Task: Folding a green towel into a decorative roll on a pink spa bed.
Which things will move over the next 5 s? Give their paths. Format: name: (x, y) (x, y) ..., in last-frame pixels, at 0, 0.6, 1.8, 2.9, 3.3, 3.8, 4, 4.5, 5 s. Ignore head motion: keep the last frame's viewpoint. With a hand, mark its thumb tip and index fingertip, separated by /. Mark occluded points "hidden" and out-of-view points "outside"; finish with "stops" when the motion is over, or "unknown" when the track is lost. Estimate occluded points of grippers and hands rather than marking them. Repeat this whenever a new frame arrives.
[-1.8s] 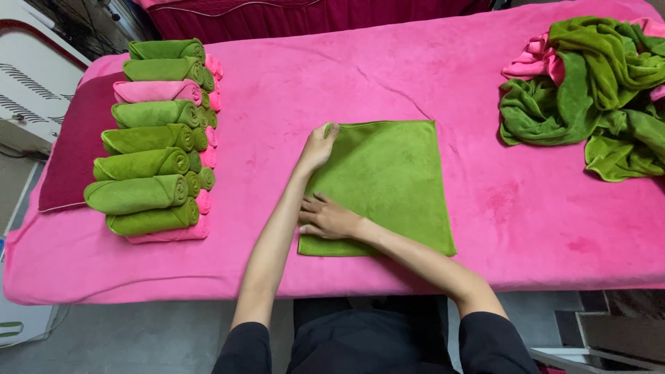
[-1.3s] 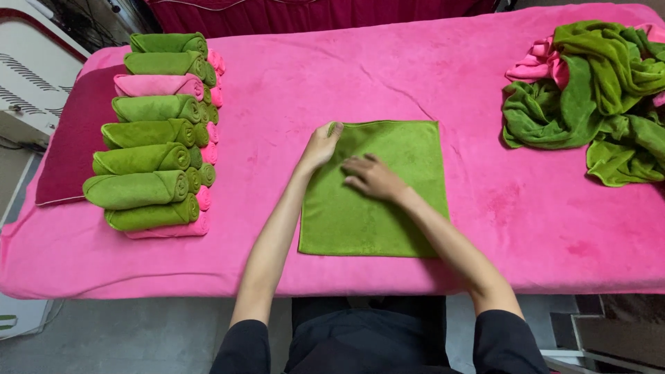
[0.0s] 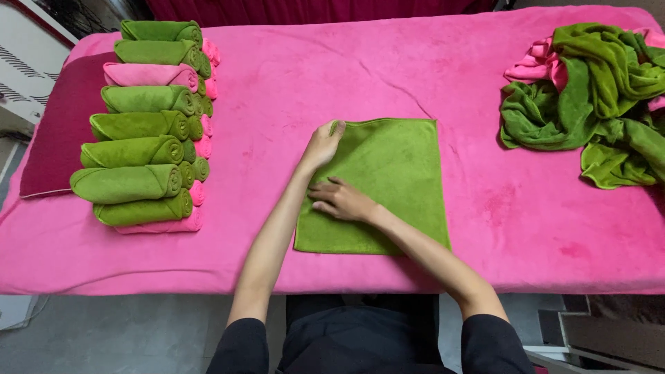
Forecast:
left hand: (343, 120)/(347, 128) (360, 141)/(364, 142) (371, 209)/(374, 194) (305, 198)/(304, 186) (370, 205)/(372, 175) (384, 202)/(384, 179) (384, 207)/(386, 188) (345, 188)/(340, 171) (313, 199)/(311, 193)
right hand: (311, 205)/(307, 196) (371, 146)/(371, 138) (390, 136)/(388, 128) (385, 135)/(391, 125) (387, 135)/(390, 125) (391, 133)/(390, 124) (390, 133)/(392, 120) (390, 133)/(392, 116) (336, 177)/(326, 163)

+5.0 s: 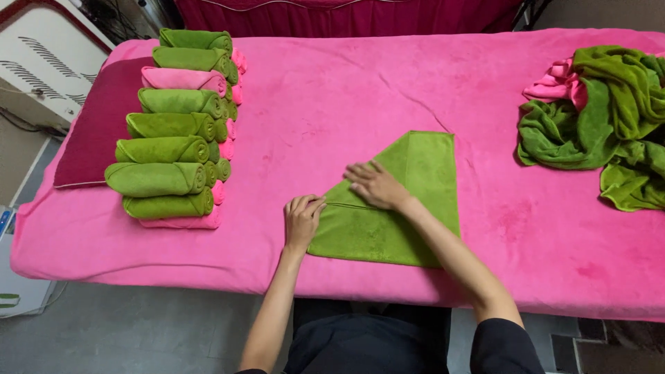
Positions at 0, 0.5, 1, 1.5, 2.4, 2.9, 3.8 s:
left hand: (326, 206)/(325, 200) (322, 205)/(320, 202) (320, 205)/(318, 203) (322, 206)/(312, 196) (326, 259)/(328, 240) (342, 259)/(344, 243) (443, 272)/(444, 257)
right hand: (351, 186)/(341, 171) (396, 149)/(404, 134) (398, 147)/(406, 133) (394, 148)/(408, 131) (393, 227)/(386, 206) (397, 229)/(391, 211) (468, 263)/(471, 246)

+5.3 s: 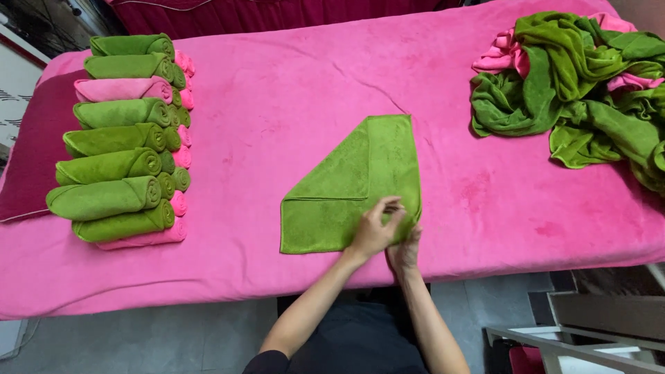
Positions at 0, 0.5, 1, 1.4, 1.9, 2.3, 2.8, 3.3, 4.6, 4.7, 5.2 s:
green towel: (359, 191) (363, 190) (366, 190) (366, 187) (364, 191) (362, 192) (361, 189) (361, 189) (336, 189) stops
left hand: (402, 211)/(399, 198) (369, 180)/(359, 164) (424, 152)/(417, 131) (410, 163)/(408, 143) (373, 207)/(371, 187) (368, 214)/(364, 191) (408, 168)/(406, 146) (423, 153)/(419, 130) (330, 252)/(302, 228) (330, 253)/(302, 228) (332, 215)/(323, 194)
right hand: (425, 223)/(405, 203) (418, 215)/(409, 205) (419, 211)/(408, 199) (422, 207)/(410, 193) (424, 206)/(418, 188) (424, 208)/(423, 189) (424, 205)/(412, 188) (424, 203)/(414, 187) (341, 156)/(366, 147) (333, 155)/(360, 146) (361, 151)/(377, 142)

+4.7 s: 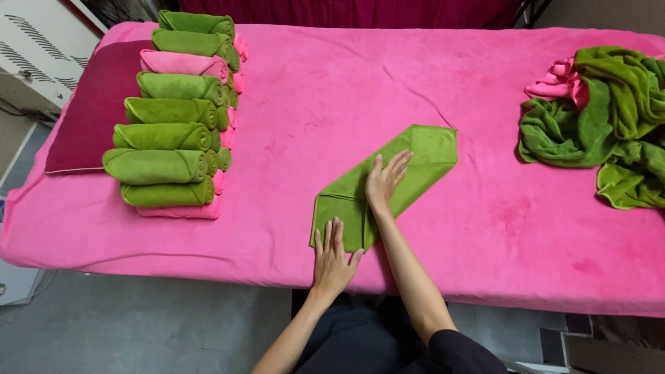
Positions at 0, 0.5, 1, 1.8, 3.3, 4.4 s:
left hand: (364, 250)/(341, 221) (372, 213)/(366, 191) (377, 172)/(376, 159) (373, 173)/(370, 161) (367, 170)/(370, 158) (364, 263)/(368, 230)
right hand: (381, 154)/(408, 149) (412, 154)/(427, 148) (419, 168)/(435, 150) (404, 186)/(408, 165) (381, 214)/(380, 191) (386, 223)/(378, 196)

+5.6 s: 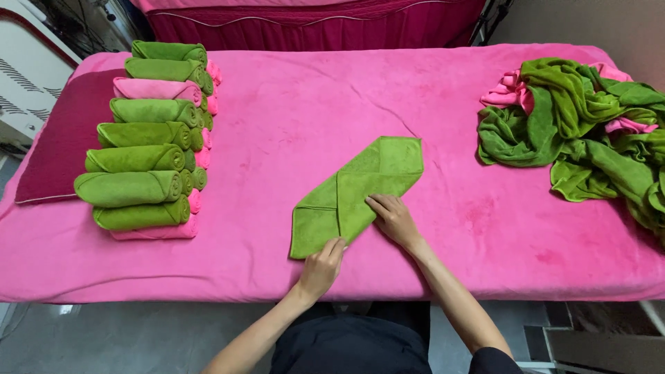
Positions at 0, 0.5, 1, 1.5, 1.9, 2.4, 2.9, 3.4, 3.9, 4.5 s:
green towel: (356, 196) (355, 193) (312, 164) (360, 176) (362, 177) (365, 193) (364, 188) (365, 188) (365, 192) (365, 201)
left hand: (341, 251)/(346, 242) (318, 244)/(325, 233) (328, 103)/(332, 101) (339, 185)/(323, 176) (346, 233)/(325, 216) (326, 190)/(325, 175) (335, 178)/(335, 154) (330, 176)/(323, 156) (375, 144)/(392, 138) (391, 131)/(384, 129)
right hand: (376, 213)/(366, 199) (364, 214)/(361, 202) (341, 174)/(340, 166) (376, 168)/(392, 156) (386, 200)/(388, 176) (387, 183)/(386, 169) (366, 176)/(371, 160) (365, 175)/(371, 159) (367, 177)/(374, 159) (372, 180)/(379, 162)

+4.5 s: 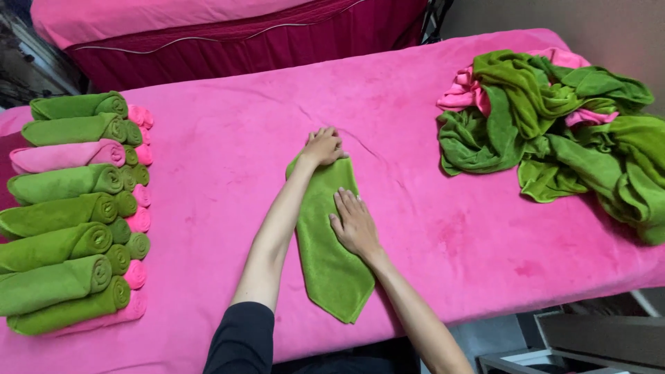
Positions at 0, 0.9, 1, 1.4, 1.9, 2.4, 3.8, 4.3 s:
left hand: (345, 153)/(338, 150) (305, 167)/(286, 156) (304, 167)/(287, 151) (293, 173)/(290, 145) (294, 215)/(286, 191) (291, 223)/(284, 204) (325, 127)/(316, 117) (317, 177)/(306, 163)
right hand: (329, 215)/(335, 193) (344, 161)/(353, 148) (342, 154)/(349, 143) (351, 155)/(346, 144) (336, 178)/(336, 166) (334, 178)/(343, 157) (333, 180)/(345, 157) (329, 179)/(334, 156)

